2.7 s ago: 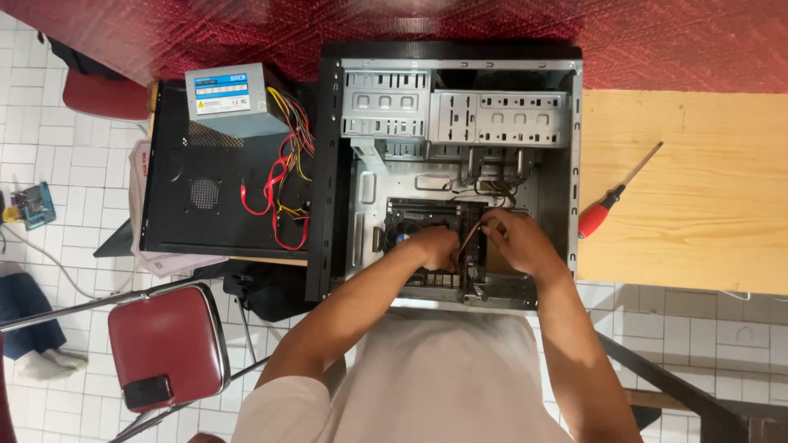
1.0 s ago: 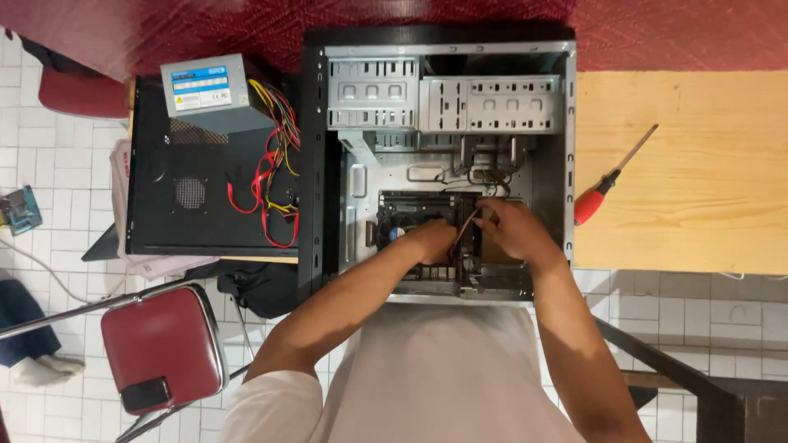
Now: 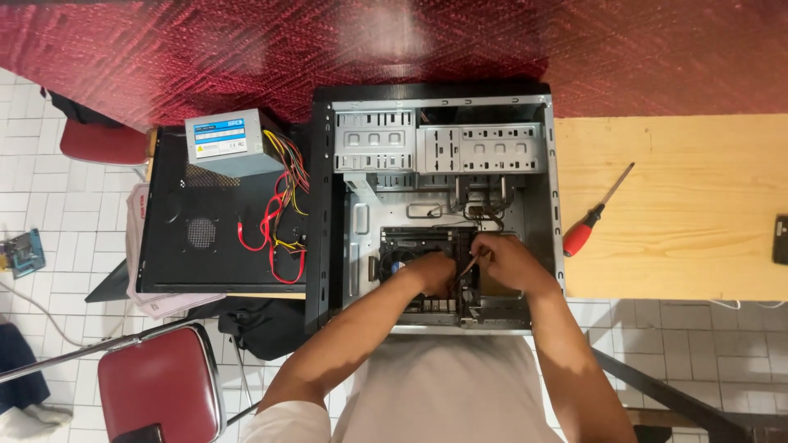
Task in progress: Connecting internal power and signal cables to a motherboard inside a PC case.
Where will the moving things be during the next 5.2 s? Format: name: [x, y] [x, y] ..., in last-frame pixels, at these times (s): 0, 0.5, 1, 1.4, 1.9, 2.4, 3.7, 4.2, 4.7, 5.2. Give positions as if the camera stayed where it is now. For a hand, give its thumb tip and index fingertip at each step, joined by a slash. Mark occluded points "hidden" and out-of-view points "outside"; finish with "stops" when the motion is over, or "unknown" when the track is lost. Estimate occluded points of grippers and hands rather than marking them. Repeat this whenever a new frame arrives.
thin multicolored connector cable: [469, 266] [463, 279] [461, 272] [464, 270] [461, 269] [459, 267] [462, 259] [461, 268] [459, 268] [456, 275]
left hand: [448, 298]/[447, 290] [445, 293]/[444, 288] [446, 291]/[439, 289] [443, 298]/[447, 289] [452, 295]/[443, 286] [446, 291]/[452, 280] [449, 282]/[451, 281] [450, 297]/[450, 289] stops
right hand: [478, 258]/[473, 256] [468, 270]/[469, 269] [465, 270]/[470, 267] [470, 263]/[478, 263] [460, 265]/[466, 267] [462, 258]/[469, 262] [471, 253]/[474, 253] [467, 259]/[471, 258] [464, 257]/[468, 255] [458, 264]/[460, 262]

